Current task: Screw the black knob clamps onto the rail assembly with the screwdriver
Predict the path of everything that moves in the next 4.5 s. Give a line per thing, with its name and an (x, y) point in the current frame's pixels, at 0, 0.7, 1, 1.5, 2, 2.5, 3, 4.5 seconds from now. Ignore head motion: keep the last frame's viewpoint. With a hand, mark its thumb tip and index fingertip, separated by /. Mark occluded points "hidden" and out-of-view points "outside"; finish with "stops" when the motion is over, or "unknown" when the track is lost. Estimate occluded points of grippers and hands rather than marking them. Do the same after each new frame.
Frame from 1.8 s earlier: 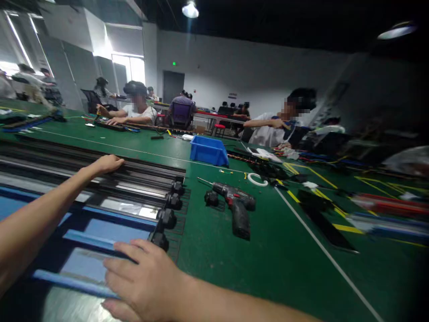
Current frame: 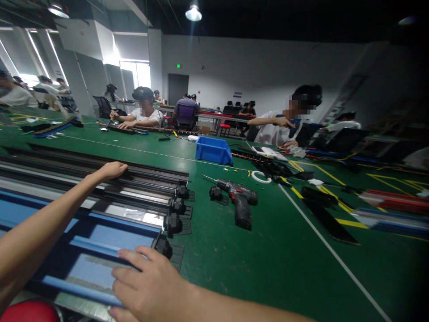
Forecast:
left hand: (128, 167)/(124, 173) (128, 167)/(122, 174) (131, 172)/(130, 175) (153, 228)/(157, 234) (156, 228)/(155, 234) (158, 192)/(150, 200) (166, 181)/(161, 184) (175, 185)/(169, 193)
right hand: outside/(120, 289) outside/(115, 297) (180, 224)/(177, 212) (173, 238)/(169, 214) (168, 238)/(168, 214) (188, 210)/(186, 200) (188, 197)/(187, 188) (182, 198)/(184, 191)

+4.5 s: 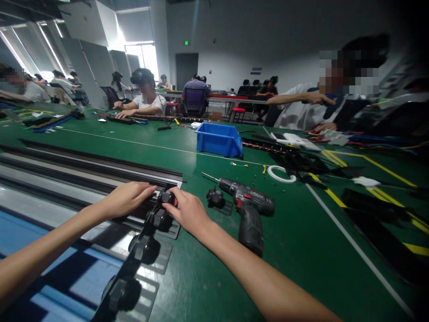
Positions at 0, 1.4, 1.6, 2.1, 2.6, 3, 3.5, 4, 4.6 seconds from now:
black knob clamp: (216, 199) (185, 185) stops
left hand: (156, 190)/(151, 198) (135, 177)/(136, 174) (135, 177)/(137, 174) (142, 203)/(125, 212) (147, 207)/(137, 221) stops
right hand: (165, 206)/(169, 196) (191, 196)/(185, 179) (190, 200)/(184, 179) (164, 218)/(170, 209) (156, 229)/(164, 219) (154, 229)/(163, 217) (154, 230)/(162, 217) (155, 228)/(162, 217) (153, 231)/(162, 218)

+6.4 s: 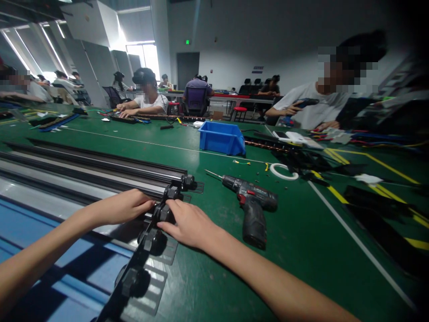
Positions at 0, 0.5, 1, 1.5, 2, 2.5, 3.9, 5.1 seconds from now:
left hand: (154, 204)/(144, 216) (148, 194)/(140, 208) (154, 183)/(160, 175) stops
right hand: (160, 226)/(168, 212) (199, 181)/(197, 174) (197, 192)/(188, 176) (197, 194)/(188, 176) (213, 174)/(206, 163) (257, 180)/(258, 180) (204, 165)/(203, 165) (203, 170)/(202, 172)

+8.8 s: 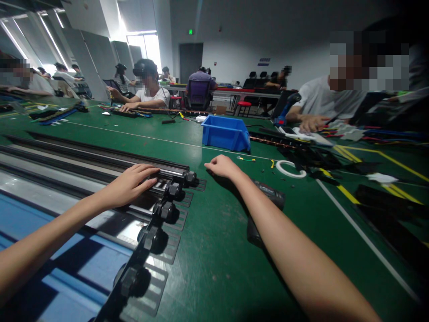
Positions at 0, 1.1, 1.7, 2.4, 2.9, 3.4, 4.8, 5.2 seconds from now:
black and red cordless screwdriver: (260, 199) hidden (284, 193) (295, 192) (254, 182) (254, 186) (252, 188) (253, 189)
left hand: (155, 182)/(161, 171) (155, 182)/(161, 171) (155, 183)/(161, 171) (157, 181)/(162, 171) (191, 172)/(185, 170) (190, 173)/(187, 173) (189, 175)/(181, 179) (189, 175)/(181, 180)

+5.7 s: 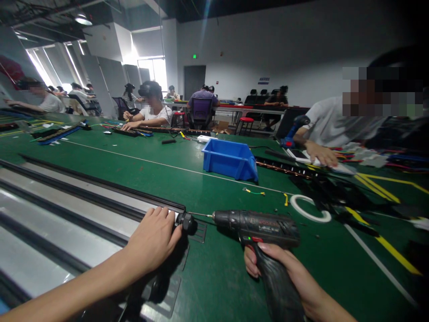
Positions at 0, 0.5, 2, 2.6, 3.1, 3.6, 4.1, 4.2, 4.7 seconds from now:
black and red cordless screwdriver: (262, 243) (260, 244) (401, 315) (397, 312) outside outside stops
left hand: (182, 226)/(174, 228) (183, 226)/(175, 228) (176, 231)/(169, 230) (175, 231)/(169, 230) (176, 264)/(177, 251) (188, 272)/(194, 256) (186, 261)/(189, 256) (186, 261)/(189, 258) (186, 257)/(190, 257)
right hand: (259, 243)/(252, 261) (255, 239)/(249, 256) (381, 296)/(361, 277) (380, 300)/(358, 279) outside/(296, 321) outside outside outside outside

